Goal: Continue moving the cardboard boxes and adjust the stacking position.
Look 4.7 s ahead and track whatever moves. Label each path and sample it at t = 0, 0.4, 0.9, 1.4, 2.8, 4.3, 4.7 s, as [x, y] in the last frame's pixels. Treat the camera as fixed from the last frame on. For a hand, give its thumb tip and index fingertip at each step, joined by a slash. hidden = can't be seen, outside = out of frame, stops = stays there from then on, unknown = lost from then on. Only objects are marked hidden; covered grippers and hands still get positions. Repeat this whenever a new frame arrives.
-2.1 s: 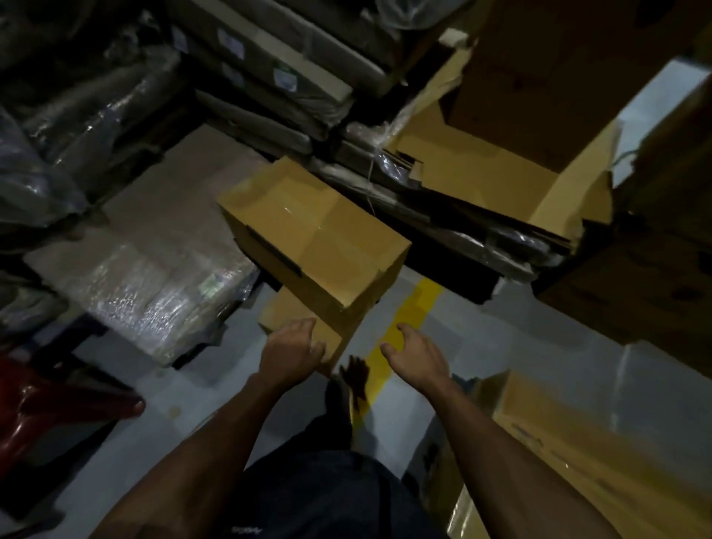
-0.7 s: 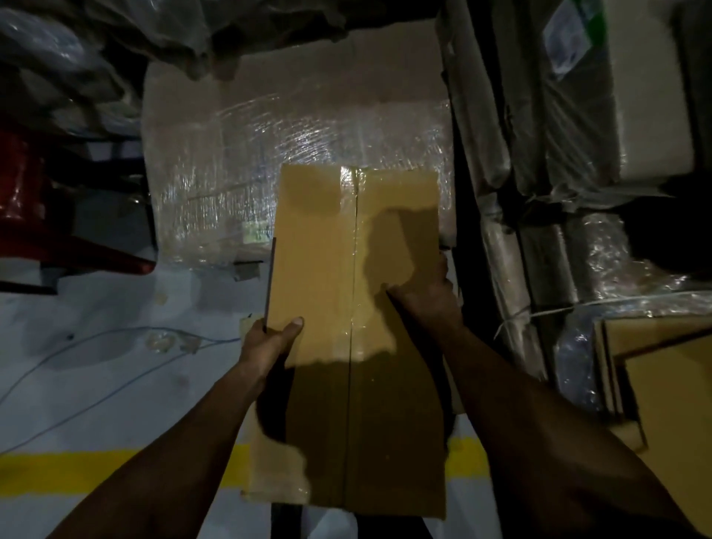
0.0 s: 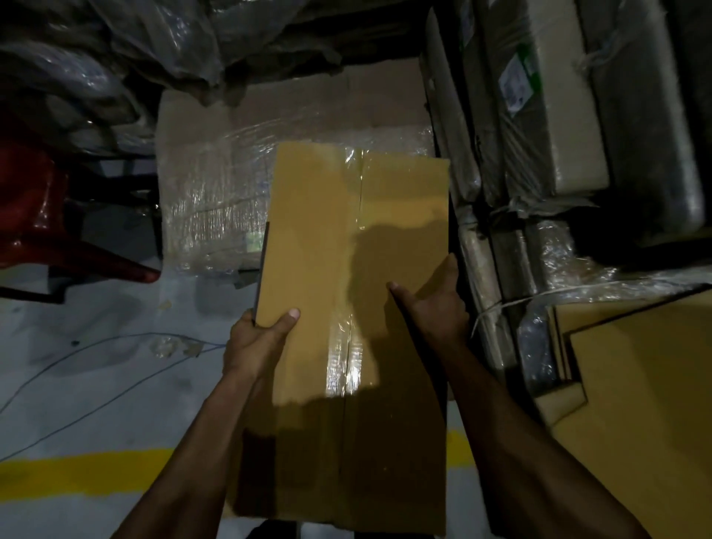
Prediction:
taped cardboard box with black side label: [350, 331] [336, 367] [281, 517] outside hidden hidden hidden
left hand: [299, 310]/[278, 310] [256, 338]/[242, 325] [115, 499]/[185, 386] outside unknown
right hand: [393, 281]/[456, 257] [395, 335]/[500, 311] outside unknown

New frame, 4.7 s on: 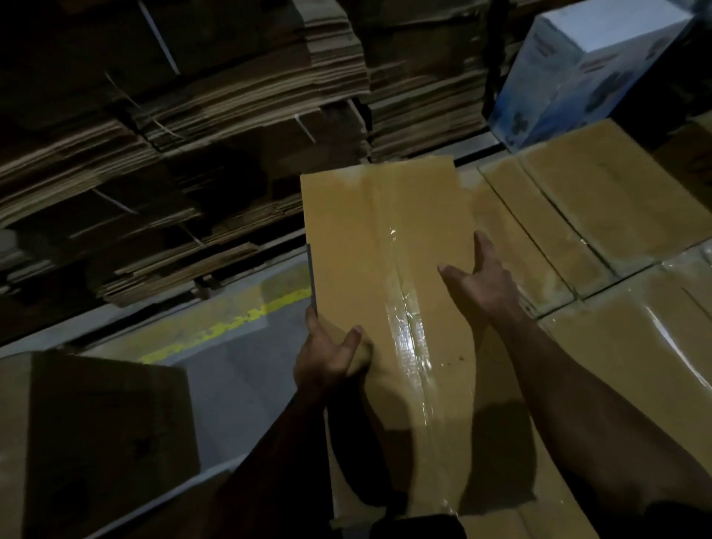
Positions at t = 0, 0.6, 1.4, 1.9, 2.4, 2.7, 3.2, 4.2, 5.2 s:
taped cardboard box with black side label: [408, 333] [423, 317] [429, 333] [427, 328] [405, 259] [403, 253] [412, 256] stops
left hand: [362, 323]/[315, 302] [384, 331]/[348, 317] [401, 427]/[388, 424] [422, 427]/[378, 408] [407, 344]/[374, 343] [404, 326]/[383, 327] [427, 327]/[391, 336] [423, 345]/[392, 347] [416, 321]/[385, 325]
right hand: [441, 265]/[479, 231] [459, 283]/[482, 258] [522, 399]/[544, 399] [524, 389]/[523, 395] [508, 306]/[520, 309] [508, 287]/[514, 295] [521, 297]/[527, 302] [529, 306]/[533, 312] [512, 283]/[525, 285]

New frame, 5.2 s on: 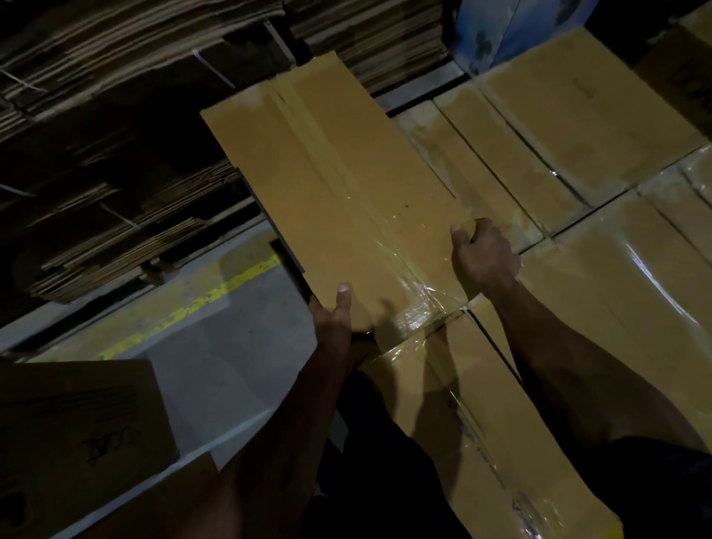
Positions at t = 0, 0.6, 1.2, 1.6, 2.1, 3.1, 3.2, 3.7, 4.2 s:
taped cardboard box with black side label: [343, 209] [340, 210] [331, 222] [331, 222] [331, 222] [331, 222] [331, 222] hidden hidden
left hand: [347, 281]/[320, 289] [346, 294]/[311, 297] [312, 382]/[302, 360] [329, 445]/[324, 411] outside/[478, 524] outside outside outside outside
right hand: [457, 224]/[476, 225] [451, 249]/[472, 229] [459, 435]/[482, 416] outside outside outside outside outside outside

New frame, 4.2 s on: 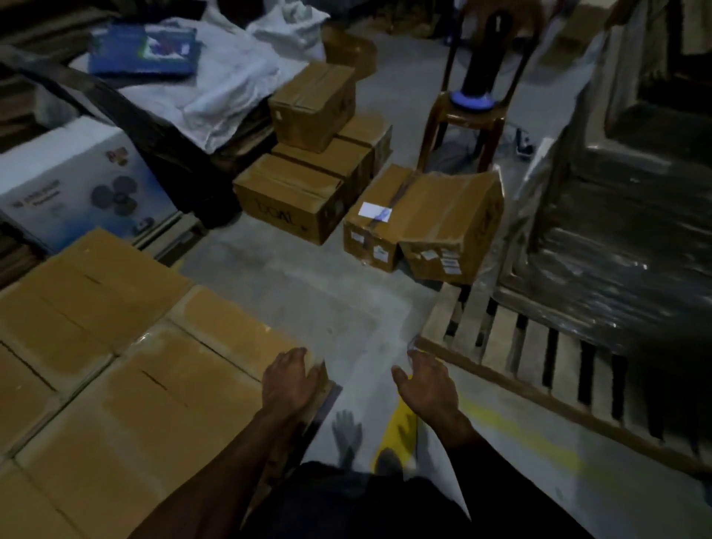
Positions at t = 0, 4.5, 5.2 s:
taped cardboard box marked with circled 21: [314, 104] [306, 132] [303, 137]
left hand: [317, 363]/[301, 350] [287, 120]/[275, 130] [287, 113]/[277, 123]

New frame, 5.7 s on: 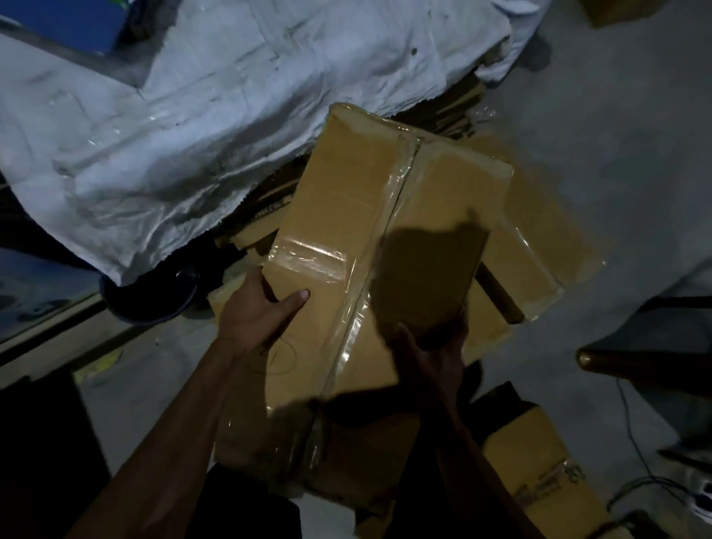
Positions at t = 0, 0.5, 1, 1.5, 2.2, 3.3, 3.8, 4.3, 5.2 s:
taped cardboard box marked with circled 21: [362, 300] [177, 413] outside hidden hidden hidden hidden hidden hidden
left hand: [309, 291]/[275, 274] [63, 386]/outside outside unknown

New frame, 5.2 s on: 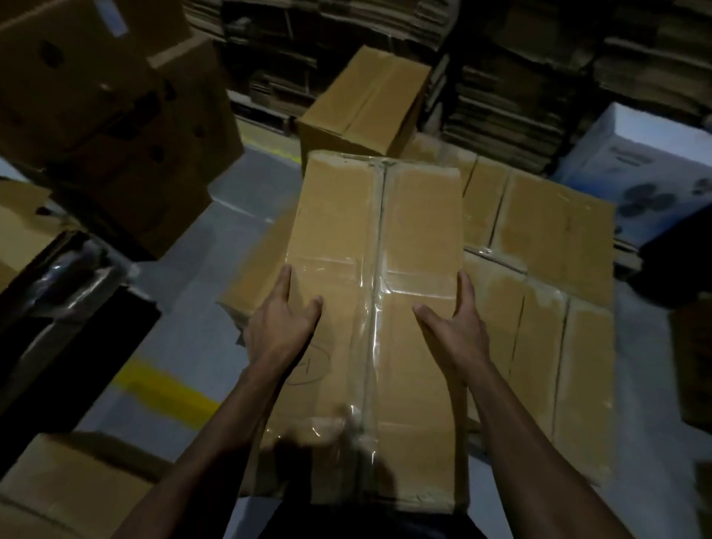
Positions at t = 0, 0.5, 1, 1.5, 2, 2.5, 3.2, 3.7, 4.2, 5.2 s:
taped cardboard box marked with circled 21: [373, 322] [397, 285] [400, 254] [395, 256] [394, 257] [390, 267] [388, 256] [418, 223] [435, 230] [441, 165]
left hand: [318, 294]/[282, 263] [358, 255]/[334, 228] [364, 236]/[348, 218] [355, 236]/[345, 225] [340, 287]/[325, 278] [329, 306]/[312, 311] [327, 291]/[323, 291] [361, 260]/[355, 258] [379, 258]/[377, 256] [394, 186]/[391, 187]
right hand: [418, 301]/[467, 269] [435, 277]/[478, 261] [431, 258]/[464, 247] [426, 266]/[457, 252] [417, 324]/[431, 335] [411, 346]/[411, 360] [412, 337]/[423, 354] [446, 300]/[448, 300] [460, 302]/[470, 315] [460, 221]/[465, 231]

